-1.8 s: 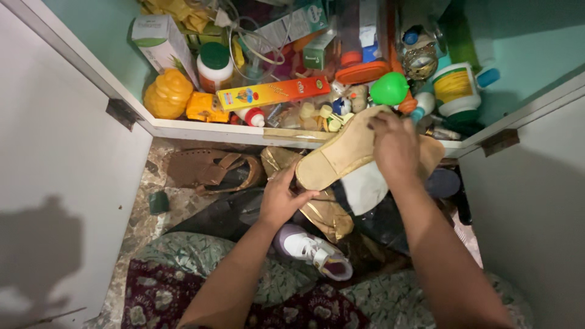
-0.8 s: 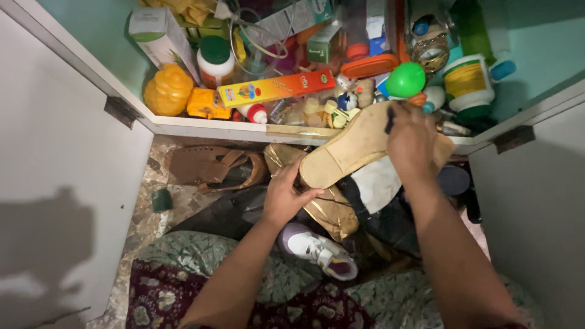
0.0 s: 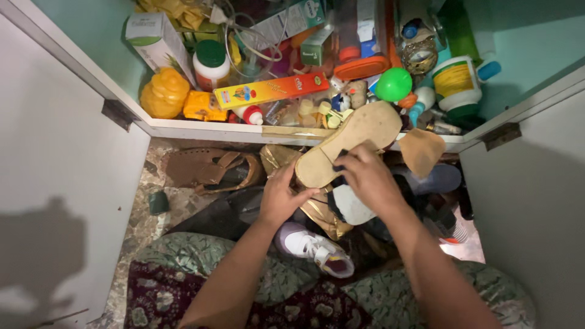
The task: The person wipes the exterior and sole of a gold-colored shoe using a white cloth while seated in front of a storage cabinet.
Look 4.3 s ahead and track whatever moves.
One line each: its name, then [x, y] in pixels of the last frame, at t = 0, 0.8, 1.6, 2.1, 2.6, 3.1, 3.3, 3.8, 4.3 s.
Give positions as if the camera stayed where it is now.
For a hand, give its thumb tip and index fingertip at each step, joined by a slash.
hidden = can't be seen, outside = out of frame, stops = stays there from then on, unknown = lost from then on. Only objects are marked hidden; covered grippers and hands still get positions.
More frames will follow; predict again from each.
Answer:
white and dark blue cloth: [353, 195] [373, 187] [385, 179] [363, 187] [361, 182] [371, 184] [366, 185] stops
right hand: [345, 173]/[339, 161] [373, 164]/[369, 153] [410, 143]/[406, 133] [362, 153]/[358, 145] [341, 164]/[331, 150] [384, 144]/[385, 128] [370, 148]/[370, 136] [377, 146]/[368, 136] [320, 184]/[311, 176]

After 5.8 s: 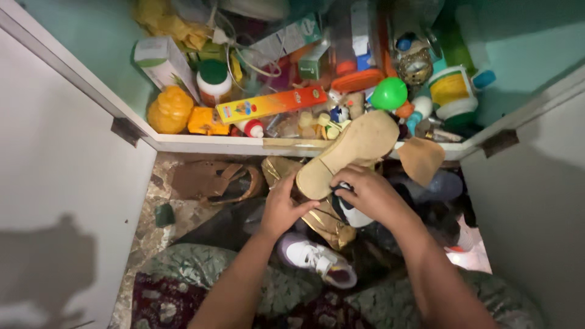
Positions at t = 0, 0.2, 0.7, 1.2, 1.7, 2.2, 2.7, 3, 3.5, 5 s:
white and dark blue cloth: [353, 207] [341, 204] [351, 214] [374, 196] [368, 200] [367, 198] [361, 203] [384, 189] [377, 192] [356, 214]
right hand: [338, 196]/[334, 185] [322, 213]/[317, 205] [335, 197]/[331, 188] [383, 162]/[384, 153] [378, 161]/[380, 153] [376, 160]/[379, 152] [370, 169]/[373, 162] [408, 152]/[410, 142] [394, 154]/[397, 132] [337, 190]/[343, 180]

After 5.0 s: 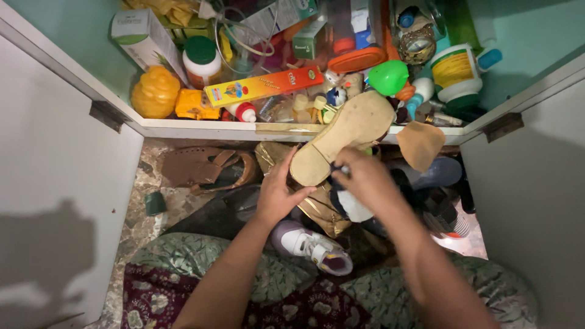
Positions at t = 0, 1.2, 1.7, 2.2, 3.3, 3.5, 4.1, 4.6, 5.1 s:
white and dark blue cloth: [353, 198] [345, 183] [359, 200] [346, 182] [336, 212] [306, 170] [336, 197] [349, 185] [372, 165]
left hand: [315, 190]/[294, 147] [314, 189]/[295, 144] [311, 189]/[293, 143] [310, 186]/[291, 151] [309, 186]/[291, 155] [302, 184]/[294, 153] [312, 187]/[294, 153] stops
right hand: [333, 174]/[340, 163] [342, 149]/[332, 130] [352, 170]/[340, 164] [319, 173]/[309, 156] [307, 179]/[291, 161] [315, 193]/[299, 181] [324, 160]/[312, 146] [345, 145]/[326, 130] [400, 126]/[400, 121]

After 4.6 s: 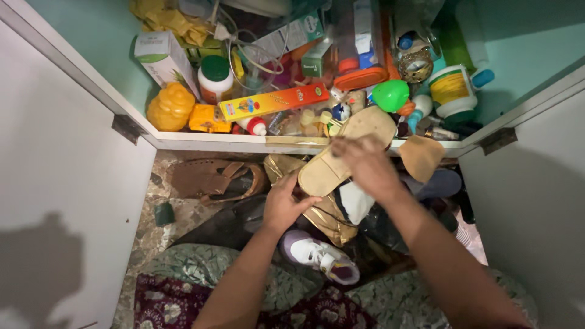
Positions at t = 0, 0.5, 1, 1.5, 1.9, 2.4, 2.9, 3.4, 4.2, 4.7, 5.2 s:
white and dark blue cloth: [356, 196] [375, 178] [358, 198] [367, 198] [412, 182] [381, 135] [401, 174] [384, 122] [401, 159] [397, 159] [372, 156]
right hand: [351, 159]/[333, 145] [401, 141]/[401, 136] [345, 189]/[334, 174] [380, 158]/[373, 142] [443, 147]/[440, 126] [379, 157]/[371, 141] [354, 159]/[348, 141] [376, 120]/[385, 107] [410, 147]/[424, 133] [396, 154]/[399, 141] [371, 171]/[368, 158]

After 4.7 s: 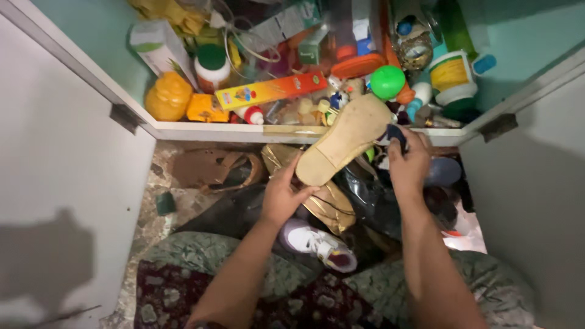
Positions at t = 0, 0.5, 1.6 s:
white and dark blue cloth: [390, 146] [365, 143] [361, 163]
right hand: [389, 142]/[392, 128] [363, 159]/[361, 145] [349, 168]/[350, 159]

